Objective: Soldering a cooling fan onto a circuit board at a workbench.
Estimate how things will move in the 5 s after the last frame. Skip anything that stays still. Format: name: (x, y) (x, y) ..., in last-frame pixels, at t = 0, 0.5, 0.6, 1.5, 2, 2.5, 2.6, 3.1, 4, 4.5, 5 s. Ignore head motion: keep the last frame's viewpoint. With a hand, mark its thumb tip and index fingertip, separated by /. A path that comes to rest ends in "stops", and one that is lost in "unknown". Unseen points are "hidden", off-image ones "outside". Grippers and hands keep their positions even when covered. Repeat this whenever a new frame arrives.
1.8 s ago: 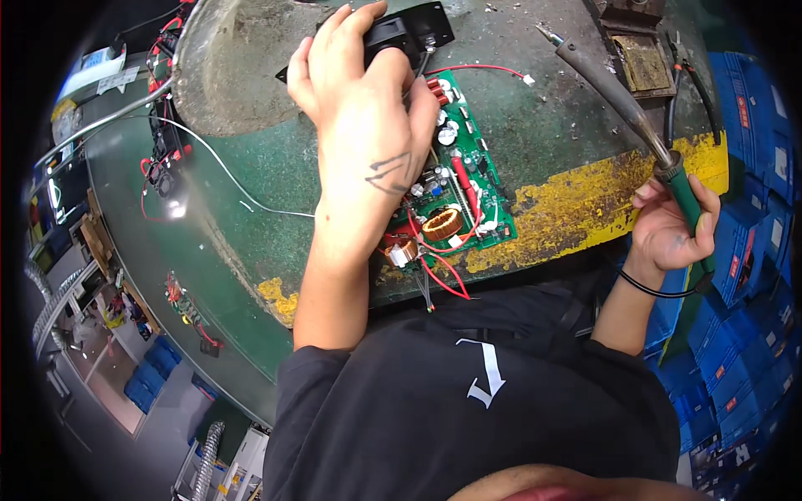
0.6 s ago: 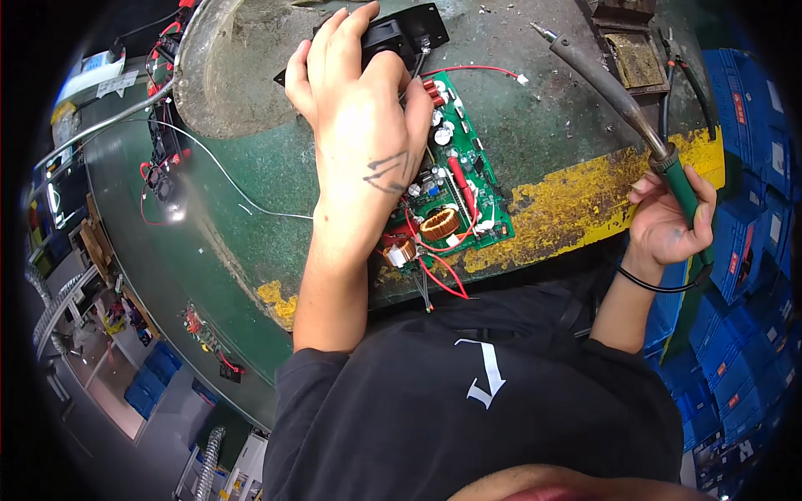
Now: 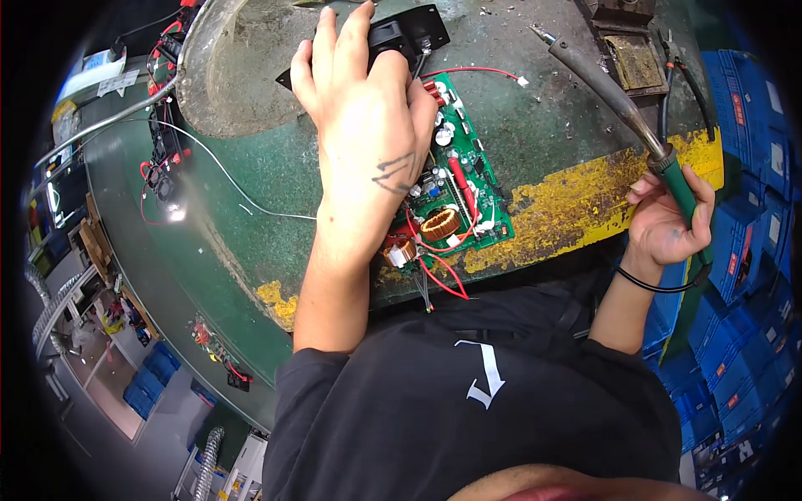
green-handled soldering iron: (637, 125) (637, 127) (636, 124) (652, 106) (644, 81) (656, 86) (656, 86) (649, 78) (650, 98) (637, 111) (640, 116)
green circuit board: (451, 175) (447, 177) (442, 177) (186, 499) (214, 489) (179, 413) (248, 409) stops
black twin-fan panel: (388, 38) (379, 44) (379, 38) (107, 415) outside (168, 438) (221, 398) stops
green circuit board: (209, 341) (209, 341) (209, 341) (209, 341) (209, 341) (209, 341) (209, 341) (226, 440) (181, 493) (213, 450) (422, 278)
black twin-fan panel: (238, 381) (238, 381) (238, 381) hidden hidden hidden hidden hidden (192, 390) (324, 459) (373, 119)
left hand: (441, 66)/(424, 62) (422, 82)/(409, 77) (404, 86)/(392, 77) (133, 455)/(125, 445) (181, 413)/(183, 414) (173, 364)/(177, 368) (188, 364)/(192, 368) (248, 381)/(255, 389) (188, 465)/(183, 456) outside/(209, 491) (416, 325)/(415, 302)
right hand: (708, 215)/(689, 166) (707, 217)/(689, 168) (706, 219)/(690, 169) (706, 178)/(685, 131) (712, 164)/(685, 118) (712, 166)/(690, 120) (712, 167)/(690, 120) (713, 166)/(688, 117) (709, 177)/(688, 129) (698, 187)/(677, 141) (700, 200)/(681, 151)

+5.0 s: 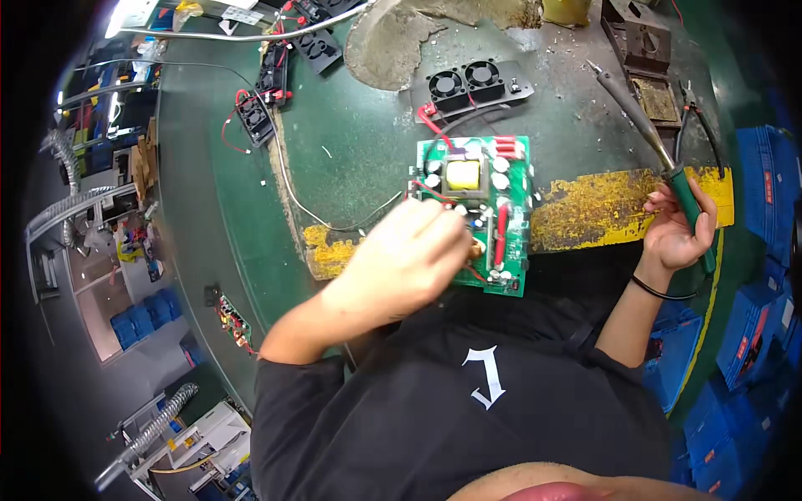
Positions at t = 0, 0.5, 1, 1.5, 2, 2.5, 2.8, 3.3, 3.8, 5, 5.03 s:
green-handled soldering iron: (658, 147) (664, 152) (660, 154) (660, 150) (661, 149) (638, 128) (579, 114) (565, 119) (563, 123) stops
green circuit board: (474, 213) (468, 190) stops
black twin-fan panel: (470, 86) (487, 69) (500, 77) (428, 94) (400, 98) stops
silver solder wire: (293, 194) (293, 194) (293, 194) (293, 194) (293, 194) (271, 176) (299, 144) stops
left hand: (455, 262)/(461, 237) (488, 182)/(488, 149) (481, 82)/(494, 54) (414, 107)/(417, 78) (381, 134)/(372, 102) (325, 189)/(320, 177) (410, 133)/(416, 114) (417, 125)/(409, 124) (424, 120)/(417, 122) stops
right hand: (706, 218)/(691, 178) (710, 223)/(695, 182) (706, 224)/(692, 183) (710, 225)/(694, 183) (714, 229)/(698, 185) (712, 208)/(688, 157) (665, 154)/(623, 117) (651, 153)/(612, 118) (644, 150)/(607, 122) (638, 148)/(601, 120) (637, 149)/(600, 121)

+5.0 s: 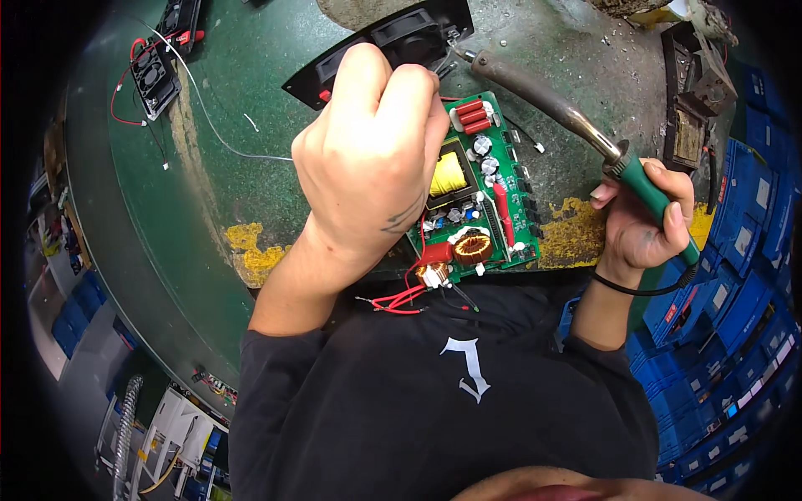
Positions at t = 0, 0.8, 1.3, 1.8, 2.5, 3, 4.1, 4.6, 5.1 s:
green-handled soldering iron: (598, 138) (601, 137) (599, 136) (611, 139) (620, 146) (627, 151) (636, 147) (635, 147) (644, 164)
black twin-fan panel: (381, 48) (381, 48) (381, 48) (381, 48) (381, 48) (381, 48) (412, 59) (417, 57) (422, 59)
silver solder wire: (215, 133) (213, 126) (218, 127) (210, 145) (235, 176) stops
left hand: (427, 96)/(420, 94) (431, 91)/(425, 83) (430, 84)/(422, 89) (405, 144)/(406, 128) (414, 135)/(397, 108) (429, 118)/(431, 106) (425, 113)/(430, 96) (459, 121)/(435, 116) (466, 119)/(440, 123)
right hand: (680, 213)/(652, 162) (684, 212)/(654, 161) (682, 214)/(654, 160) (687, 221)/(664, 168) (688, 220)/(664, 166) (691, 227)/(671, 173) (693, 226)/(675, 171) (696, 227)/(679, 171) (707, 266)/(697, 208)

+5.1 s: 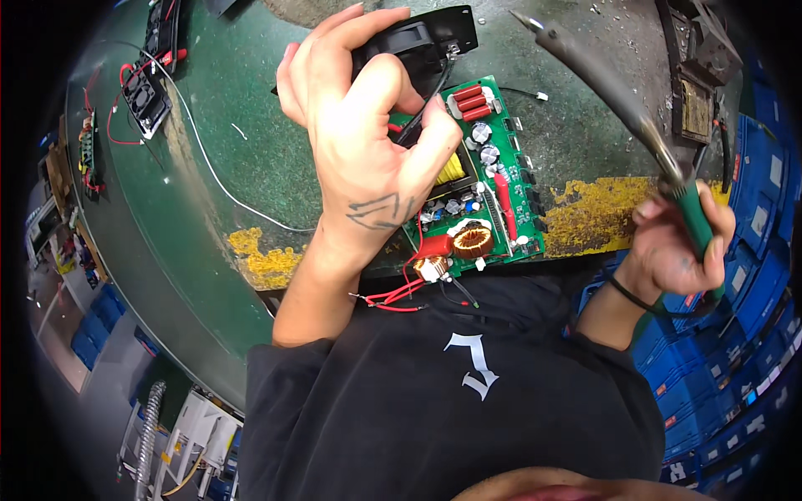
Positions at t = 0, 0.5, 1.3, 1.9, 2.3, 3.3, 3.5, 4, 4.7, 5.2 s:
green-handled soldering iron: (652, 140) (619, 149) (620, 147) (621, 136) (620, 138) (621, 138) (620, 139) (620, 141) (621, 142) (646, 146)
left hand: (447, 105)/(417, 112) (443, 108)/(416, 112) (454, 110)/(425, 114) (454, 110)/(425, 114) (456, 113)/(427, 114) (483, 80)/(456, 78) (490, 85)/(464, 85) unknown
right hand: (725, 252)/(712, 187) (708, 231)/(680, 175) (709, 226)/(679, 172) (711, 200)/(679, 156) (706, 200)/(675, 158) (707, 197)/(676, 157) (706, 201)/(675, 158) (706, 206)/(675, 160) (708, 211)/(679, 168) (722, 234)/(704, 187)

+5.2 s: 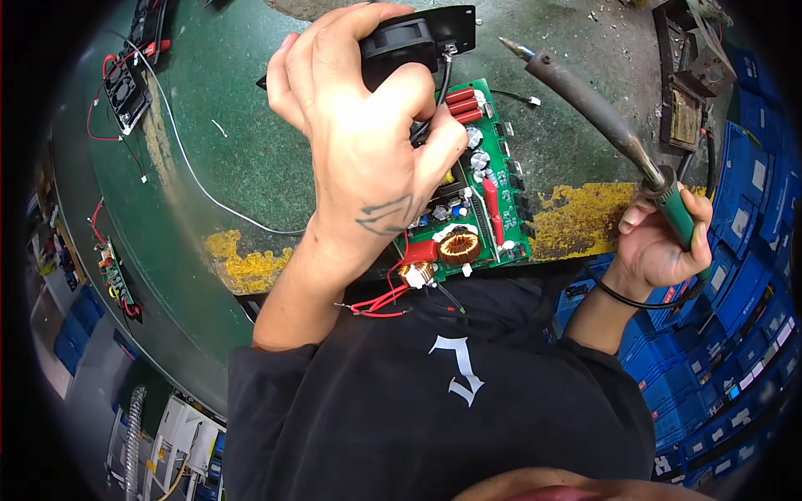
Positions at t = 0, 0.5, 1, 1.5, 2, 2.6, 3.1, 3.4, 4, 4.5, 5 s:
green-handled soldering iron: (634, 153) (643, 156) (641, 158) (640, 156) (641, 156) (641, 156) (642, 155) (643, 156) (648, 156) (651, 124) (657, 117)
green circuit board: (461, 184) (461, 184) (461, 184) (461, 184) (461, 184) (461, 184) (461, 184) (461, 184) (439, 210) outside (108, 334)
black twin-fan panel: (393, 43) (388, 44) (388, 43) (389, 41) (389, 41) (388, 41) (388, 42) (386, 38) (368, 63) hidden (75, 330)
left hand: (452, 117)/(429, 117) (449, 117)/(426, 116) (440, 117)/(413, 116) (437, 113)/(413, 113) unknown
right hand: (707, 240)/(691, 195) (692, 244)/(684, 203) (691, 241)/(680, 199) (692, 243)/(680, 199) (691, 242)/(680, 198) (691, 243)/(680, 197) (690, 241)/(681, 197) (692, 241)/(682, 197) (687, 231)/(682, 188) (694, 208)/(679, 162) (697, 207)/(683, 160)

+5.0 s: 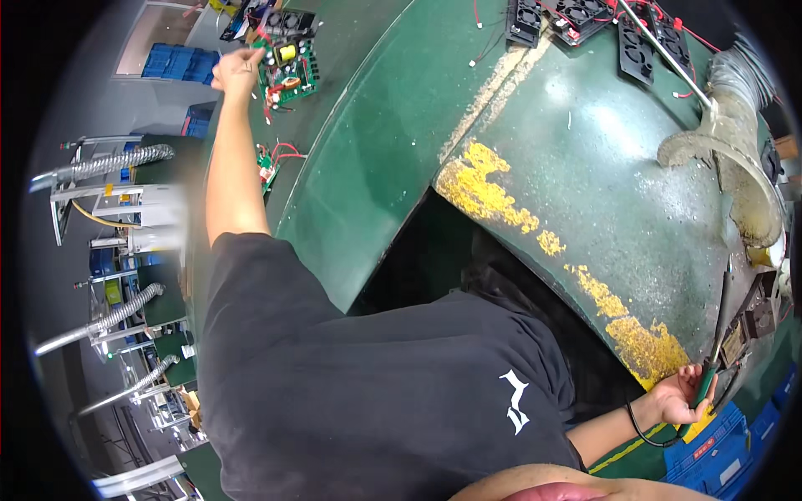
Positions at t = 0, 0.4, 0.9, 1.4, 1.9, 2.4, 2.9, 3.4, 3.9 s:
green-handled soldering iron: (719, 336) (721, 348) (735, 340) (738, 339) (735, 349) (722, 329) (709, 361) (704, 370) (707, 359)
green circuit board: (288, 69) (285, 85) (276, 112) stops
black twin-fan panel: (288, 24) (287, 54) (276, 87) stops
green circuit board: (266, 169) (266, 169) (258, 186) (252, 200) (247, 205) (199, 185) (342, 82) (733, 275) (616, 263)
black twin-fan panel: (532, 143) (532, 143) (532, 143) (532, 143) (407, 143) (299, 159) (654, 181) (735, 214) (685, 209)
left hand: (262, 50)/(254, 51) (257, 73)/(254, 73) (269, 81)/(270, 76) (241, 196)/(236, 199) (245, 209)/(240, 216) (193, 196)/(194, 187) (270, 70)/(280, 43) (657, 265)/(709, 181) (565, 289)/(589, 278)
right hand: (707, 404)/(716, 372) (707, 411)/(716, 380) (720, 404)/(726, 373) (724, 405)/(733, 372) (723, 412)/(732, 381) (715, 406)/(726, 370) (690, 431)/(707, 401) (685, 433)/(701, 404) (692, 425)/(707, 396)

